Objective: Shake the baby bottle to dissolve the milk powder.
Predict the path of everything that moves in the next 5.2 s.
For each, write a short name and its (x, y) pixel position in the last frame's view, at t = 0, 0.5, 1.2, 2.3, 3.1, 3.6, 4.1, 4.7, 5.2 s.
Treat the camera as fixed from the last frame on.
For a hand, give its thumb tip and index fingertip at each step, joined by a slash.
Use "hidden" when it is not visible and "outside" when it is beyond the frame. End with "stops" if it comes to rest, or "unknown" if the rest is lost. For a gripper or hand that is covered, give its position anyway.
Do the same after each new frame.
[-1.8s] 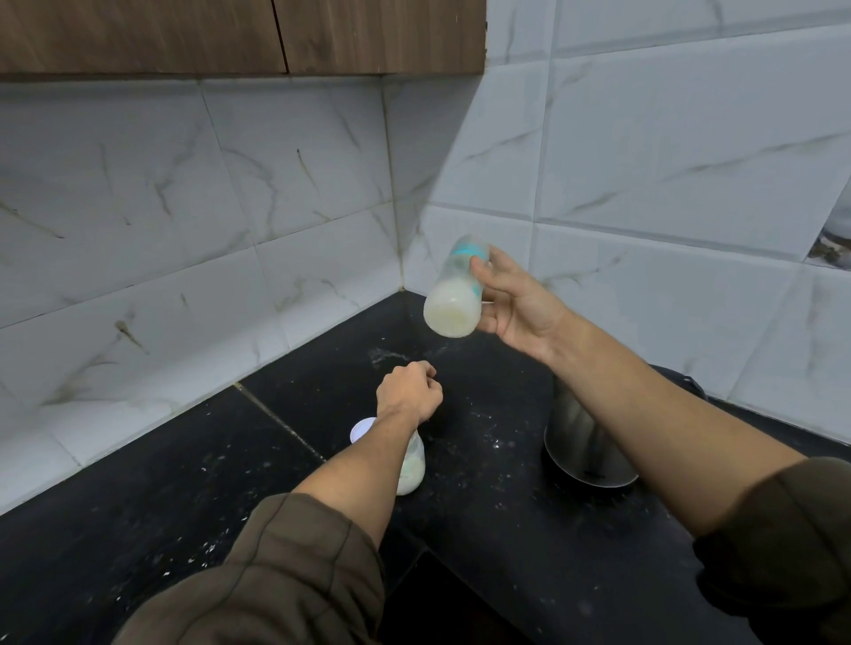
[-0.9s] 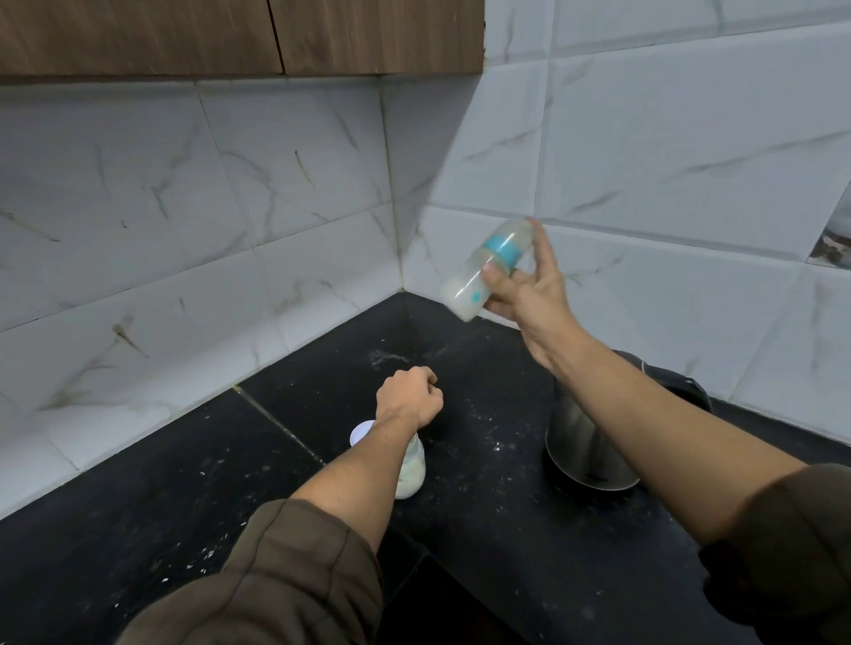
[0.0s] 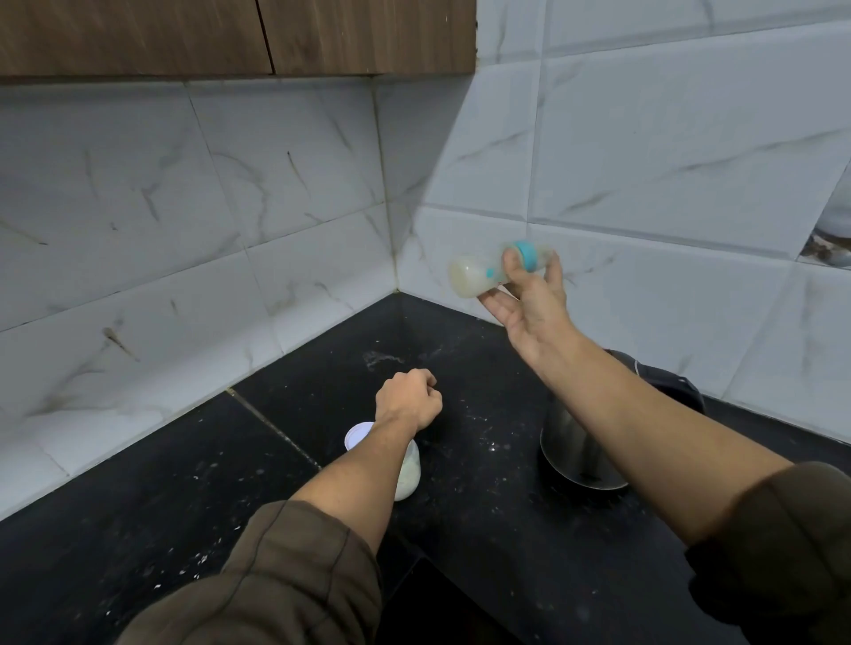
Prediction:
baby bottle with teal collar: (499, 269) (495, 270) (468, 302) (453, 329) (452, 290) (449, 300) (486, 256) (441, 314) (448, 297)
right hand: (492, 259)/(522, 245) (493, 260)/(514, 249) (482, 282)/(475, 296) (455, 302)/(452, 302) (454, 294)/(473, 233) (457, 295)/(478, 231) (476, 257)/(514, 221) (443, 323)/(448, 252) (456, 291)/(478, 234)

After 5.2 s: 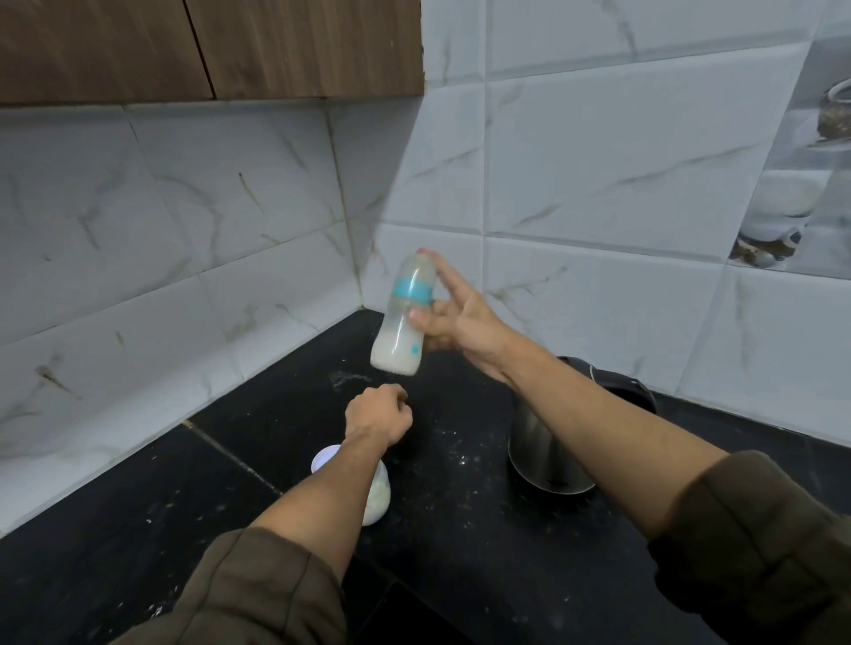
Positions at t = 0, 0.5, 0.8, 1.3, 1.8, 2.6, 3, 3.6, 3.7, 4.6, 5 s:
baby bottle with teal collar: (404, 315) (429, 283) (411, 307) (404, 319) (399, 326) (406, 317) (405, 307) (399, 307) (397, 310) (419, 286) (416, 297)
right hand: (411, 309)/(431, 252) (421, 289)/(448, 242) (415, 301)/(431, 250) (408, 306)/(417, 265) (405, 307)/(407, 271) (420, 287)/(412, 292) (420, 280)/(416, 288) (402, 314)/(414, 251) (399, 315)/(409, 248) (418, 279)/(441, 254) (415, 288)/(425, 272)

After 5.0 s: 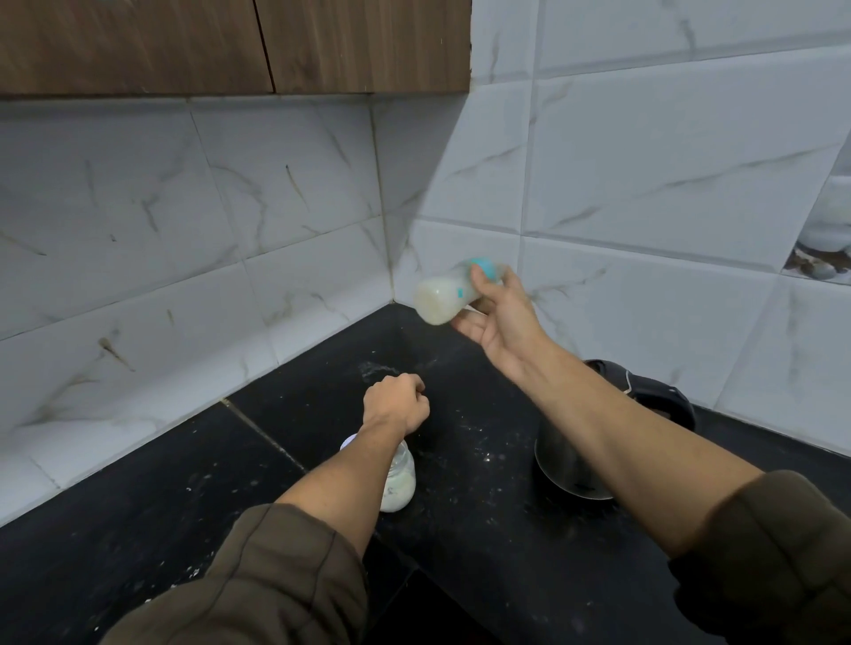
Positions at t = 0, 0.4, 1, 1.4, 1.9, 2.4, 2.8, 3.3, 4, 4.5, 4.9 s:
baby bottle with teal collar: (455, 291) (459, 286) (435, 306) (437, 305) (462, 280) (474, 273) (478, 268) (442, 302) (466, 337) (488, 434) (489, 450)
left hand: (417, 394)/(420, 386) (419, 396)/(422, 387) (417, 394)/(420, 385) (416, 394)/(419, 385) (413, 392)/(418, 384) (415, 393)/(417, 384) (421, 394)/(424, 385) (417, 394)/(420, 385) (411, 402)/(415, 392) (412, 415)/(417, 405) (409, 413)/(415, 406)
right hand: (455, 281)/(464, 267) (458, 275)/(476, 262) (455, 273)/(448, 274) (457, 270)/(444, 278) (478, 262)/(469, 276) (474, 266)/(485, 252) (477, 263)/(494, 248) (452, 284)/(461, 265) (459, 334)/(489, 297) (475, 443)/(498, 404) (479, 461)/(499, 423)

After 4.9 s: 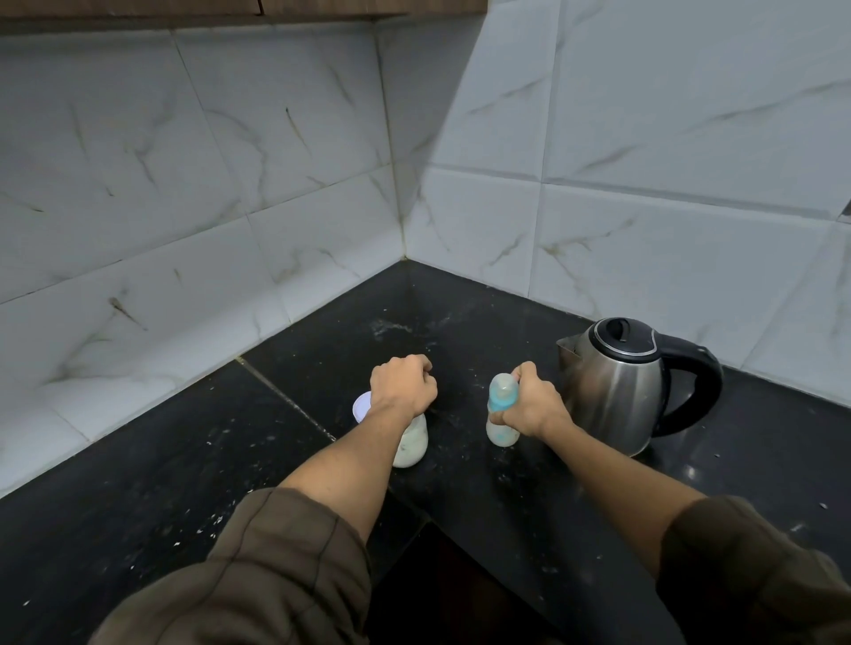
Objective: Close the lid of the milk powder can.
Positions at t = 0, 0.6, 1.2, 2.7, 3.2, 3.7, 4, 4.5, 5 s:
round lavender lid: (364, 407) (364, 407) (364, 407) (370, 338) (388, 381) (392, 400) (388, 406) stops
left hand: (421, 373)/(427, 365) (381, 348)/(382, 338) (325, 379)/(329, 367) (351, 390)/(354, 372) (381, 461)/(376, 414) (412, 453)/(389, 410) stops
right hand: (492, 421)/(513, 382) (450, 335)/(468, 307) (363, 392)/(366, 371) (366, 355)/(391, 330) (384, 402)/(407, 379) (387, 424)/(403, 392) (386, 431)/(402, 396) (381, 409)/(419, 404) (388, 428)/(393, 375)

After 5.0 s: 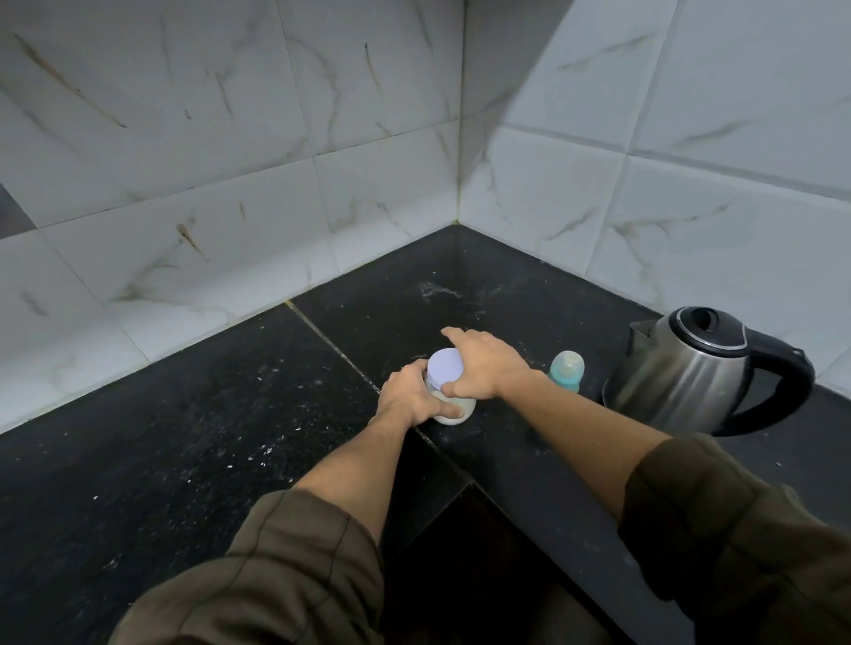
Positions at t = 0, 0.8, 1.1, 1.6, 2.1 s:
round lavender lid: (448, 366) (445, 366) (446, 365) (477, 326) (549, 309)
glass jar of milk powder: (451, 396) (451, 396) (451, 395) (474, 353) (546, 336)
left hand: (464, 415)/(438, 372) (460, 413)/(434, 370) (461, 412)/(434, 371) (486, 387)/(446, 327) (495, 356)/(464, 304)
right hand: (443, 388)/(450, 337) (439, 394)/(447, 355) (443, 391)/(453, 361) (465, 346)/(485, 321) (536, 323)/(564, 311)

